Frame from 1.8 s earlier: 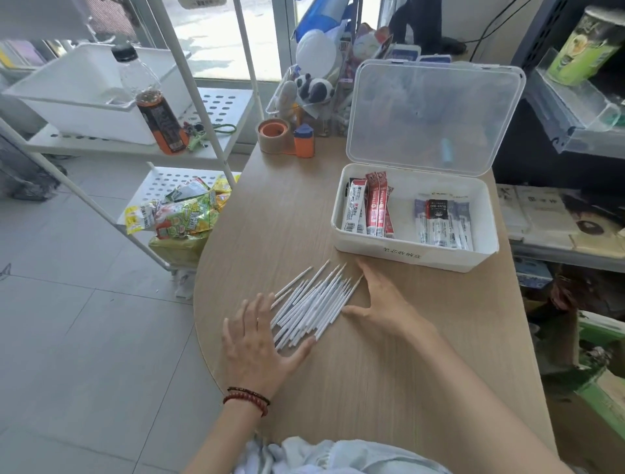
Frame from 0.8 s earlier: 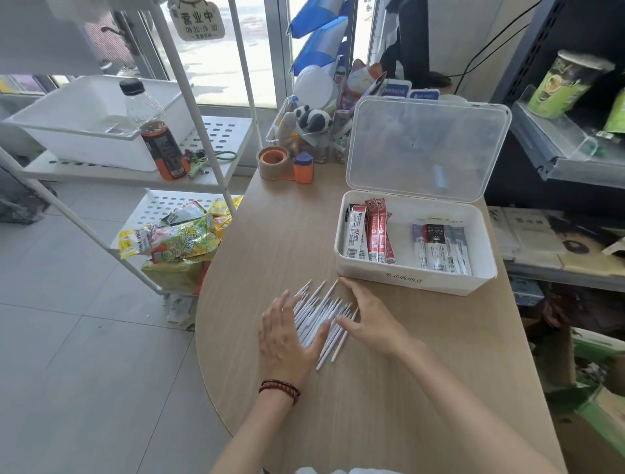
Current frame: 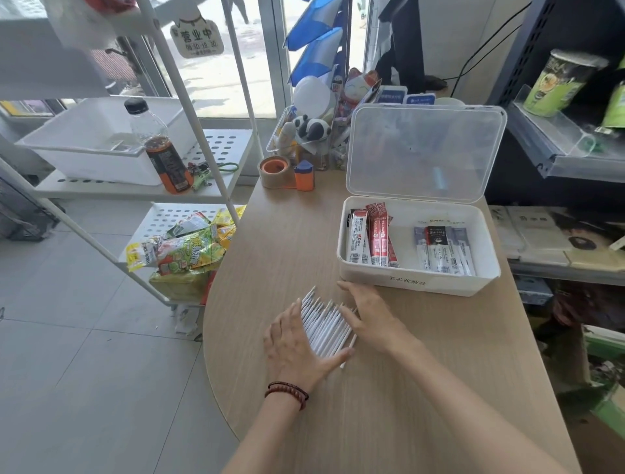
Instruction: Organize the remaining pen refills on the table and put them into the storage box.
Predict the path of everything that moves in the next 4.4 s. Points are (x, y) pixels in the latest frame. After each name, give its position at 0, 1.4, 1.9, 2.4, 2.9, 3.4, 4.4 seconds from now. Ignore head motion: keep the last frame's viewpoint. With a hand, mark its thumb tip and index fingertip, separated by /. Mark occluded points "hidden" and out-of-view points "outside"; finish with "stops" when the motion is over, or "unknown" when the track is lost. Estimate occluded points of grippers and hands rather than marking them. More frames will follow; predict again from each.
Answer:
bunch of white pen refills: (324, 327) (321, 319) (323, 307) (356, 257) (375, 217) (372, 215) (370, 211)
single white pen refill: hidden hidden hidden hidden (396, 214) (407, 222) (412, 244)
left hand: (353, 348)/(297, 298) (315, 328)/(305, 317) (316, 319)/(315, 317) (375, 254)/(375, 258) (392, 218)/(390, 224) (393, 216)/(392, 217) (393, 211)/(391, 216)
right hand: (338, 305)/(337, 279) (367, 332)/(366, 311) (369, 320)/(368, 304) (374, 273)/(378, 266) (393, 225)/(399, 222) (406, 236)/(408, 231) (399, 229)/(400, 234)

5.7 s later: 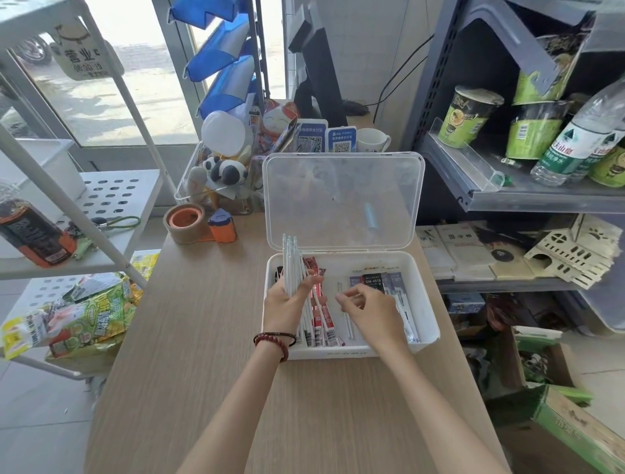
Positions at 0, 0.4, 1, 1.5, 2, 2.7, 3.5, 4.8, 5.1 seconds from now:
bunch of white pen refills: (293, 278) (293, 277) (293, 275) (296, 277) (302, 278) (294, 276) (298, 278) (299, 277) (307, 278)
single white pen refill: hidden (322, 306) (350, 297) hidden hidden hidden hidden hidden hidden
left hand: (314, 274)/(321, 276) (314, 273)/(323, 274) (311, 272)/(308, 283) (319, 279)/(313, 290) (322, 280)/(327, 285) (315, 275)/(322, 278) (316, 275)/(323, 279) (319, 278)/(323, 283) (325, 281)/(332, 282)
right hand: (336, 293)/(342, 297) (317, 309)/(326, 295) (352, 302)/(354, 301) (330, 299)/(332, 301) (319, 307)/(325, 306) (342, 317)/(365, 284) (320, 306)/(330, 301) (329, 291)/(333, 297) (323, 297)/(327, 296)

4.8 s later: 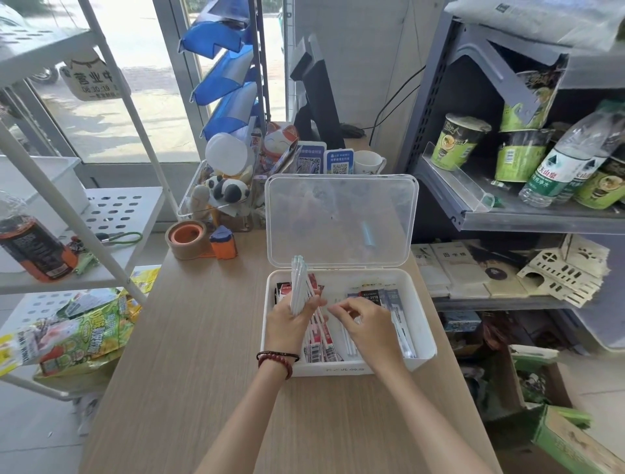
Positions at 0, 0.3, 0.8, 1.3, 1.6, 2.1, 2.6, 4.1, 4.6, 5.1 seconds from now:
single white pen refill: hidden (325, 314) (340, 298) hidden hidden hidden hidden hidden hidden hidden
single white pen refill: hidden hidden hidden hidden hidden (319, 302) (334, 325) hidden hidden hidden
left hand: (319, 294)/(323, 299) (325, 297)/(331, 299) (319, 292)/(321, 298) (323, 301)/(315, 315) (323, 295)/(321, 305) (320, 294)/(315, 312) (320, 290)/(317, 299) (321, 295)/(316, 302) (320, 293)/(317, 291) (320, 296)/(321, 296)
right hand: (328, 307)/(331, 314) (323, 313)/(326, 312) (341, 312)/(342, 306) (336, 337)/(344, 330) (333, 321)/(343, 324) (319, 323)/(328, 318) (334, 326)/(337, 323) (347, 316)/(351, 317) (343, 328)/(348, 327) (318, 318)/(326, 317)

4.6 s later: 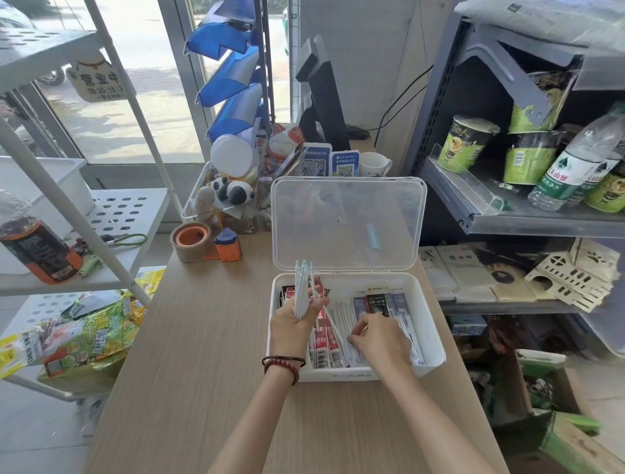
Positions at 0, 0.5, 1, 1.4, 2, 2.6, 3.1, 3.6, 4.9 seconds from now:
single white pen refill: hidden hidden hidden hidden (320, 287) (339, 299) (360, 298) (351, 330) hidden
left hand: (326, 297)/(323, 296) (327, 300)/(327, 300) (322, 298)/(324, 303) (322, 298)/(325, 305) (322, 295)/(323, 303) (339, 303)/(332, 314) (326, 298)/(331, 310) (322, 296)/(313, 319) (329, 301)/(328, 311)
right hand: (349, 332)/(354, 332) (324, 323)/(332, 321) (352, 321)/(354, 321) (349, 331)/(350, 330) (341, 320)/(345, 321) (332, 315)/(336, 314) (347, 305)/(354, 306) (334, 333)/(341, 331) (330, 318)/(333, 317)

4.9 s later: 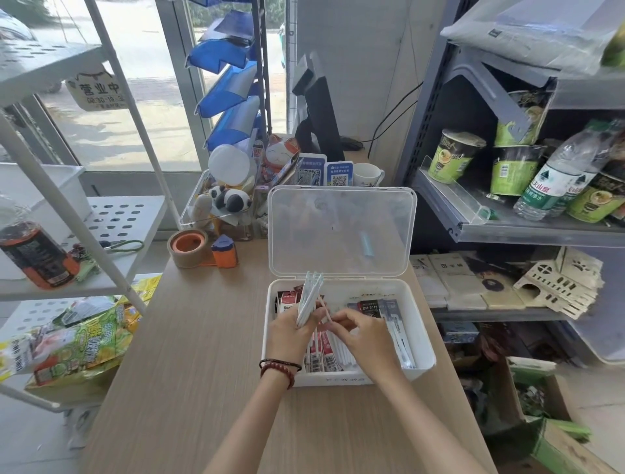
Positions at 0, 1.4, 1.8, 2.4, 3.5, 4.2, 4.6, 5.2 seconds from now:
bunch of white pen refills: (308, 304) (296, 300) (290, 298) (297, 299) (289, 302) (290, 300) (290, 300) (300, 301)
single white pen refill: hidden (317, 314) (334, 310) hidden hidden hidden hidden hidden
left hand: (324, 305)/(323, 315) (314, 299)/(323, 304) (306, 298)/(311, 296) (318, 301)/(315, 303) (306, 294)/(312, 290) (306, 296)/(317, 300) (309, 297)/(322, 303) (319, 302)/(330, 304)
right hand: (324, 323)/(327, 321) (324, 318)/(332, 326) (335, 322)/(337, 313) (339, 339)/(338, 337) (335, 319)/(335, 320) (342, 342)/(343, 337) (328, 326)/(333, 328) (321, 327)/(323, 326)

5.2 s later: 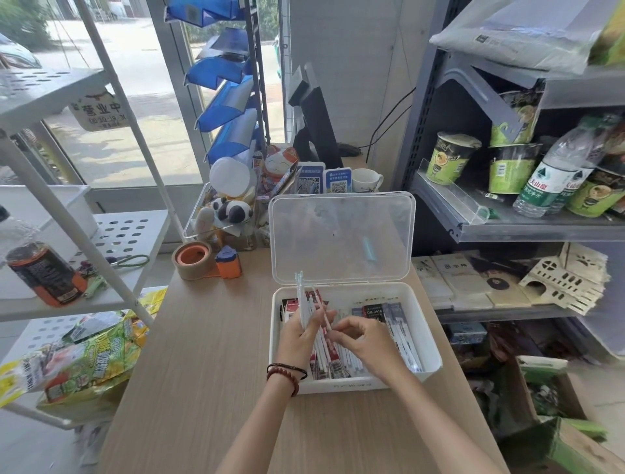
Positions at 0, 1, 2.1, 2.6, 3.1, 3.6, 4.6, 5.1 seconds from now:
left hand: (323, 308)/(333, 310) (317, 307)/(327, 311) (321, 303)/(325, 303) (313, 305)/(322, 307) (320, 308)/(325, 309) (325, 314)/(330, 315) (317, 306)/(323, 305) (312, 302)/(320, 302)
right hand: (325, 333)/(328, 333) (352, 341)/(354, 343) (325, 333)/(328, 336) (360, 330)/(361, 334) (335, 325)/(344, 335) (326, 339)/(330, 336) (358, 327)/(356, 329) (349, 343)/(356, 344)

